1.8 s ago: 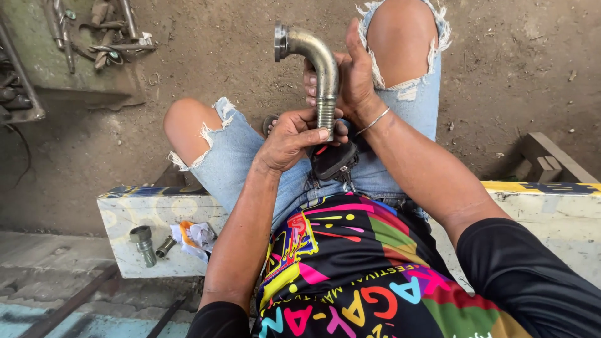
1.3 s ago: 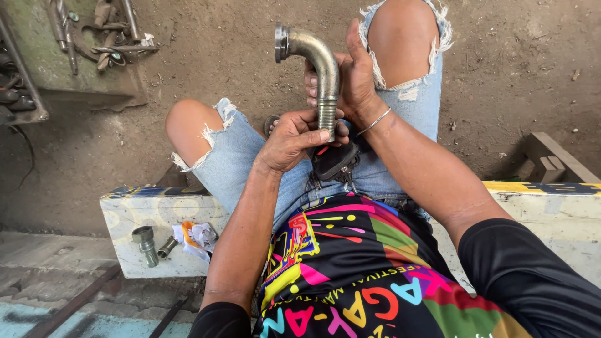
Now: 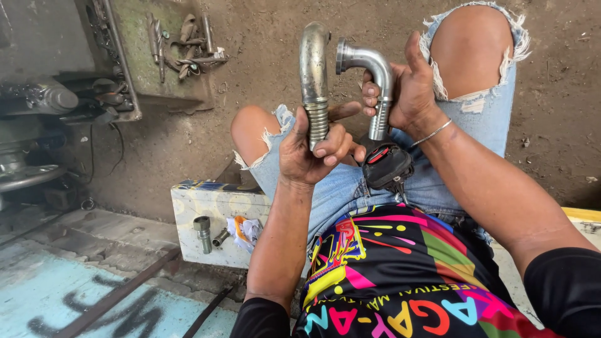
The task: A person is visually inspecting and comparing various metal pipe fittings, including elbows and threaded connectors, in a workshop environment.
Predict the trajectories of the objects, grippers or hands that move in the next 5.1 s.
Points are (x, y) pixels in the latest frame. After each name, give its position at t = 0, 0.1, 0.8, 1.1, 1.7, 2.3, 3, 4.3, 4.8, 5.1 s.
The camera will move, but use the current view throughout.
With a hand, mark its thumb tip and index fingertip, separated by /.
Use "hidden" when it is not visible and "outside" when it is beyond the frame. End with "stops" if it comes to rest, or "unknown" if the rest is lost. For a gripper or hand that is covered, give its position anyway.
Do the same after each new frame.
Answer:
brass-tinted elbow pipe fitting: (314, 70) (312, 71) (296, 94) (290, 97) (305, 73) (288, 93) (270, 96) (259, 100) (256, 92) (301, 72)
silver flanged elbow fitting: (378, 68) (379, 68) (378, 68) (380, 67) (381, 66) (368, 71) (346, 186) (351, 184) (370, 43) (380, 41)
left hand: (301, 111)/(356, 106) (301, 112)/(355, 106) (325, 124)/(344, 106) (333, 127)/(340, 100) (321, 118)/(333, 108) (291, 100)/(307, 95) (301, 114)/(314, 105) (304, 119)/(304, 109) (310, 128)/(303, 123) (320, 131)/(316, 113)
right hand: (418, 33)/(367, 81) (418, 33)/(367, 80) (416, 34)/(367, 78) (417, 33)/(367, 78) (419, 32)/(368, 77) (388, 56)/(384, 88) (351, 164)/(332, 124) (360, 153)/(334, 127) (381, 31)/(363, 55) (390, 10)/(368, 51)

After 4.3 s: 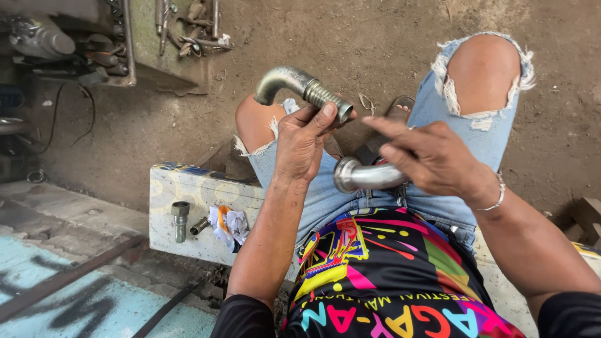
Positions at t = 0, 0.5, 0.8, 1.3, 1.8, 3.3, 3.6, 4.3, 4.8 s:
brass-tinted elbow pipe fitting: (295, 81) (291, 72) (338, 62) (356, 73) (392, 68) (422, 49) (431, 48) stops
silver flanged elbow fitting: (376, 177) (407, 47) (411, 50) (424, 37) (420, 44) (386, 23) (396, 18) stops
left hand: (337, 106)/(336, 98) (338, 117)/(330, 112) (347, 123)/(343, 106) (368, 129)/(370, 116) (392, 130)/(391, 110) (412, 111)/(407, 86) (417, 114)/(409, 88) (414, 116)/(410, 94) (416, 115)/(410, 96)
right hand: (389, 147)/(368, 118) (426, 36)/(395, 60) (427, 22)/(396, 58) (439, 18)/(408, 47) (455, 19)/(401, 51) (444, 22)/(396, 49) (465, 21)/(402, 45) stops

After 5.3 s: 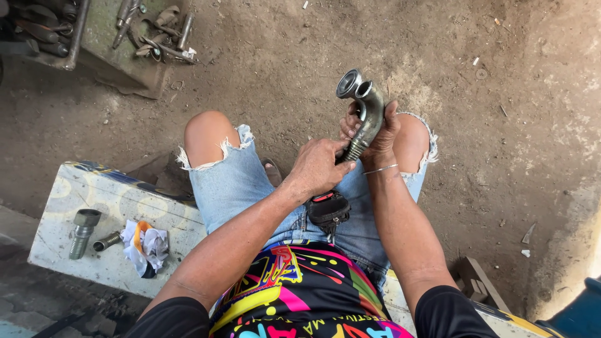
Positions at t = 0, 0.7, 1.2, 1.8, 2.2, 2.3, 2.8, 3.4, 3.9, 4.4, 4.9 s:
brass-tinted elbow pipe fitting: (374, 113) (370, 112) (372, 111) (368, 114) (369, 117) (367, 116) (367, 118) stops
silver flanged elbow fitting: (349, 84) (346, 84) (347, 83) (348, 85) (353, 86) (349, 85) (348, 85) (342, 88) stops
left hand: (355, 165)/(353, 149) (356, 161)/(357, 141) (357, 159)/(356, 138) (351, 161)/(352, 142) (351, 162)/(349, 140) (350, 161)/(349, 141) (348, 166)/(349, 143) (345, 169)/(344, 145) (344, 169)/(341, 145) (348, 168)/(344, 143) (350, 168)/(346, 143)
right hand: (398, 104)/(349, 110) (391, 95)/(349, 106) (398, 99)/(348, 110) (391, 93)/(360, 104) (401, 96)/(361, 108) (394, 94)/(359, 104) (388, 97)/(352, 112) (384, 99)/(348, 115) (390, 99)/(346, 113) (379, 105)/(343, 114) (380, 105)/(343, 114)

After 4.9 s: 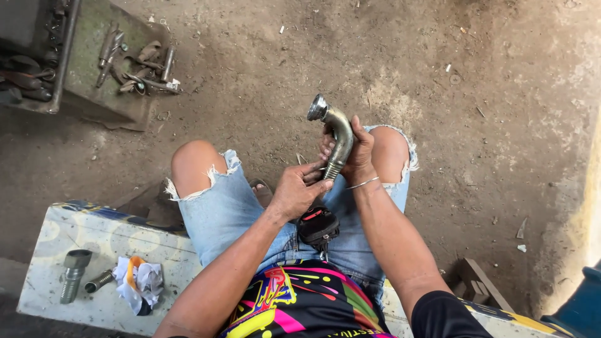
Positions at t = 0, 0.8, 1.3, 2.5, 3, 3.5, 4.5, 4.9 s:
brass-tinted elbow pipe fitting: (343, 134) (342, 134) (341, 136) (338, 144) (333, 143) (341, 131) (342, 139) (334, 145)
left hand: (335, 182)/(329, 158) (334, 179)/(329, 158) (330, 182)/(325, 160) (326, 189)/(322, 167) (321, 186)/(317, 166) (332, 178)/(324, 156) (334, 186)/(328, 165) (323, 187)/(320, 169)
right hand: (357, 120)/(323, 131) (355, 117)/(323, 131) (350, 116)/(325, 131) (347, 123)/(321, 138) (344, 123)/(319, 136) (351, 115)/(324, 128) (354, 119)/(327, 133) (343, 124)/(319, 138)

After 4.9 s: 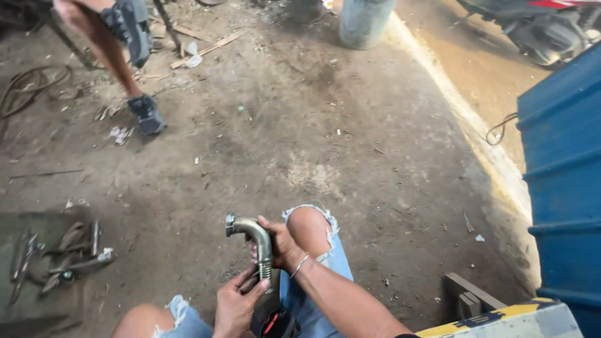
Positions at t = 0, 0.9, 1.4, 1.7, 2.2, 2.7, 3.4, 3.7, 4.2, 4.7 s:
brass-tinted elbow pipe fitting: (261, 238) (258, 237) (259, 222) (185, 271) outside outside outside stops
silver flanged elbow fitting: (229, 223) (228, 221) (237, 208) (265, 224) (248, 244) (241, 250) outside outside outside outside
left hand: (268, 282)/(260, 265) (267, 279)/(256, 261) (270, 270)/(262, 256) (194, 336)/(195, 316) outside outside outside outside outside outside
right hand: (261, 217)/(246, 239) (258, 214)/(246, 236) (280, 214)/(272, 222) (261, 216)/(249, 238) (231, 242)/(232, 260) (217, 263)/(225, 267) outside outside outside outside

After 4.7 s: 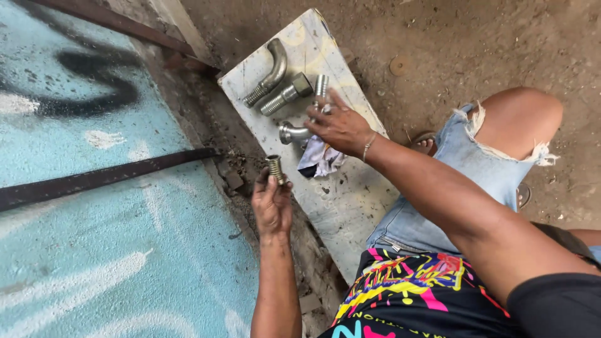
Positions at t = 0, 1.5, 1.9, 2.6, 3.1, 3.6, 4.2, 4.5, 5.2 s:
silver flanged elbow fitting: (305, 130) (353, 128) stops
straight fitting with hex nut: (287, 95) (419, 84) outside outside stops
short ribbed metal connector: (275, 169) (592, 195) outside outside outside stops
left hand: (273, 177)/(267, 168) (423, 107)/(414, 99) outside outside outside outside stops
right hand: (322, 129)/(308, 122) outside outside outside outside stops

